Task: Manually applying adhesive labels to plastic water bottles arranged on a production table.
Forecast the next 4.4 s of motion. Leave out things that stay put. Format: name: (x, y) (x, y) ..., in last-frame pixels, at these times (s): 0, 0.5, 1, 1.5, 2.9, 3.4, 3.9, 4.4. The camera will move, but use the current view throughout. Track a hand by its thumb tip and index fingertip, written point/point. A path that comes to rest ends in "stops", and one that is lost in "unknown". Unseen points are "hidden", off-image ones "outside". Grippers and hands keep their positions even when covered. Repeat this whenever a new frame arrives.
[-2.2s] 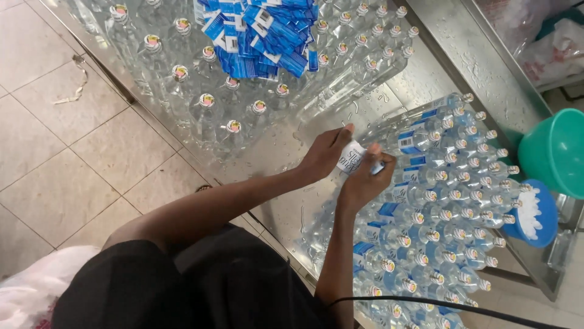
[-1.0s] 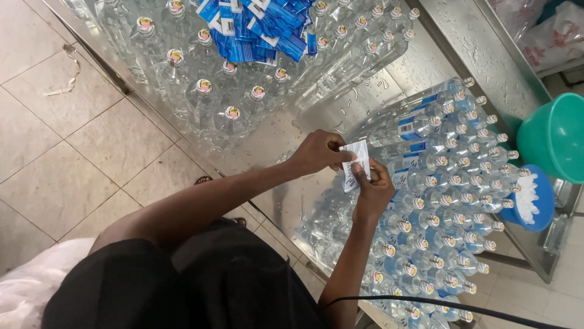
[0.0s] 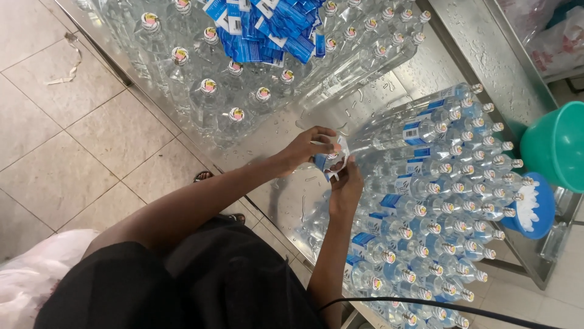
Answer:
clear water bottle: (327, 164) (327, 164) (326, 155) (324, 156) (320, 155) stops
blue and white sleeve label: (331, 159) (327, 157) (329, 153) (322, 156) (316, 156) (314, 157) stops
left hand: (337, 147)/(336, 133) (328, 140)/(331, 133) (326, 143)/(331, 137) (319, 140)/(321, 136) (315, 139)/(315, 139) (318, 137)/(326, 137) (308, 141)/(319, 140) (307, 143)/(309, 144)
right hand: (353, 160)/(343, 159) (343, 157)/(340, 156) (342, 162)/(349, 154) (330, 166)/(343, 158) (311, 165)/(332, 155) (308, 164)/(335, 155) (308, 164)/(334, 155) (313, 165)/(344, 156)

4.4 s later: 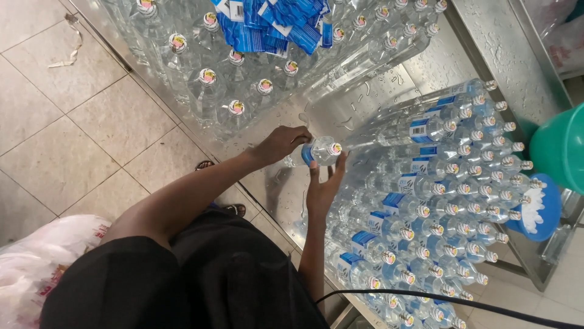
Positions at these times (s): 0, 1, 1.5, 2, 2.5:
clear water bottle: (317, 153) (381, 158) (395, 156) stops
blue and white sleeve label: (309, 154) (391, 156) (404, 156) stops
left hand: (308, 139)/(310, 140) (296, 185)/(307, 174) (294, 203)/(306, 197) (285, 212)/(294, 212) (229, 250)/(232, 252)
right hand: (313, 162)/(345, 154) (411, 153)/(423, 153) (373, 205)/(353, 214) unknown

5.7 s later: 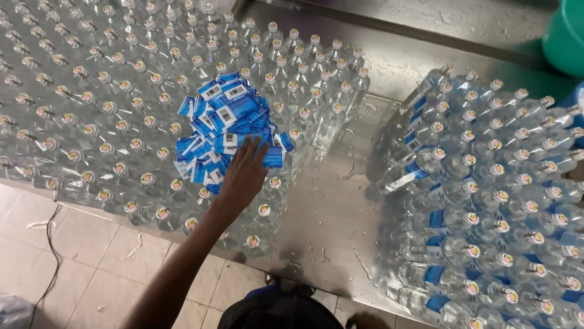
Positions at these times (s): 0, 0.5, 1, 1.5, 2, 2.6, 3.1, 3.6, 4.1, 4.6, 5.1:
clear water bottle: (327, 133) (328, 123) (335, 186) (352, 217) stops
blue and white sleeve label: hidden hidden (253, 156) (297, 164) (202, 178) (310, 203) (352, 244) (358, 243) (365, 258) (379, 289) (368, 239)
blue and white sleeve label: hidden (249, 152) (262, 157) (316, 188) (257, 148) (247, 138) stops
left hand: (267, 170)/(267, 146) (250, 182)/(258, 167) (246, 178)/(258, 164) (301, 174)/(297, 166) (202, 179)/(201, 177) (305, 196)/(309, 198) (352, 228)/(351, 247) (374, 248)/(358, 234) (375, 264)/(373, 242) (363, 267)/(365, 266) (375, 227)/(356, 227)
right hand: (365, 323)/(357, 310) (326, 109)/(339, 104) (339, 182)/(353, 177) (362, 213)/(369, 199) (263, 160)/(266, 152) (326, 190)/(339, 197) (367, 222)/(366, 235) (371, 249)/(378, 234) (377, 255)/(379, 251) (395, 292)/(402, 290) (381, 252)/(382, 249)

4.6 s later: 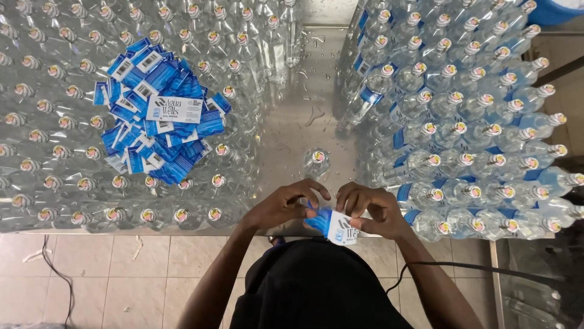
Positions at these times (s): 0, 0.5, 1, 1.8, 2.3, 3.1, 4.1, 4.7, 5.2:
clear water bottle: (317, 163) (317, 163) (317, 163) (316, 166) (314, 167) (313, 165) (376, 124) (371, 123) (371, 123)
blue and white sleeve label: (334, 225) (318, 179) (318, 162) (315, 167) (313, 169) (312, 171) (371, 127) hidden hidden
left hand: (315, 209)/(318, 207) (320, 167)/(306, 172) (304, 153)/(304, 156) (309, 146)/(315, 145) (301, 148)/(312, 145) (310, 180)/(304, 175) (287, 190)/(288, 183) (281, 210)/(288, 206) (138, 174)/(143, 159)
right hand: (348, 224)/(355, 220) (331, 190)/(331, 186) (327, 176)/(325, 170) (324, 186)/(322, 173) (323, 189)/(323, 174) (316, 171)/(320, 153) (379, 108)/(394, 108) (340, 80)/(359, 61) (265, 44)/(275, 34)

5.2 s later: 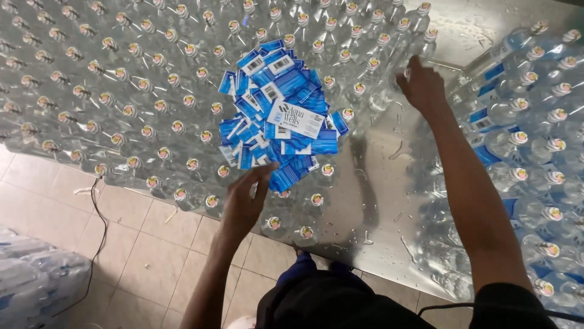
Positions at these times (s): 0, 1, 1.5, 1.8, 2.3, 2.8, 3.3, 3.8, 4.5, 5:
blue and white sleeve label: (296, 118) (331, 149) (405, 210) (441, 230) (439, 229) (421, 243) (414, 244) (420, 254) (404, 259) (410, 219)
clear water bottle: (391, 87) (398, 214) stops
left hand: (268, 177)/(275, 163) (332, 161)/(319, 147) (402, 210)/(413, 210) (437, 217)/(440, 234) (435, 236)/(423, 223) (433, 244)/(425, 226) (422, 236)/(407, 235) (441, 252)/(426, 247) (407, 248)/(411, 228) (400, 208)/(393, 165)
right hand: (397, 74)/(409, 66) (399, 204)/(412, 182) (391, 231)/(402, 234) (467, 207)/(462, 228) (444, 240)/(456, 214) (436, 243)/(432, 224) (432, 248)/(424, 229) (436, 258)/(439, 258) (432, 270)/(429, 263) (439, 234)/(426, 231)

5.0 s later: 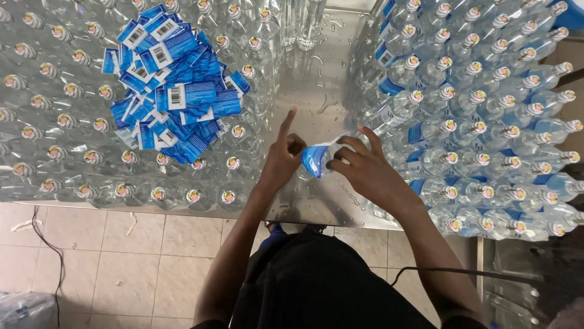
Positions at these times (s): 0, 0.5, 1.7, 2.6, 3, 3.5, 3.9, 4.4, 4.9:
left hand: (307, 150)/(292, 109) (305, 152)/(304, 136) (319, 144)/(325, 132) (308, 154)/(312, 142) (311, 172)/(295, 150) (304, 176)/(301, 177) (317, 184)/(296, 155) (315, 176)/(297, 154) (313, 175)/(297, 157)
right hand: (344, 166)/(331, 165) (335, 171)/(333, 172) (317, 175)/(323, 165) (330, 176)/(335, 160) (318, 176)/(338, 146) (317, 177)/(332, 151) (337, 162)/(333, 140) (325, 171)/(327, 142) (311, 182)/(326, 145)

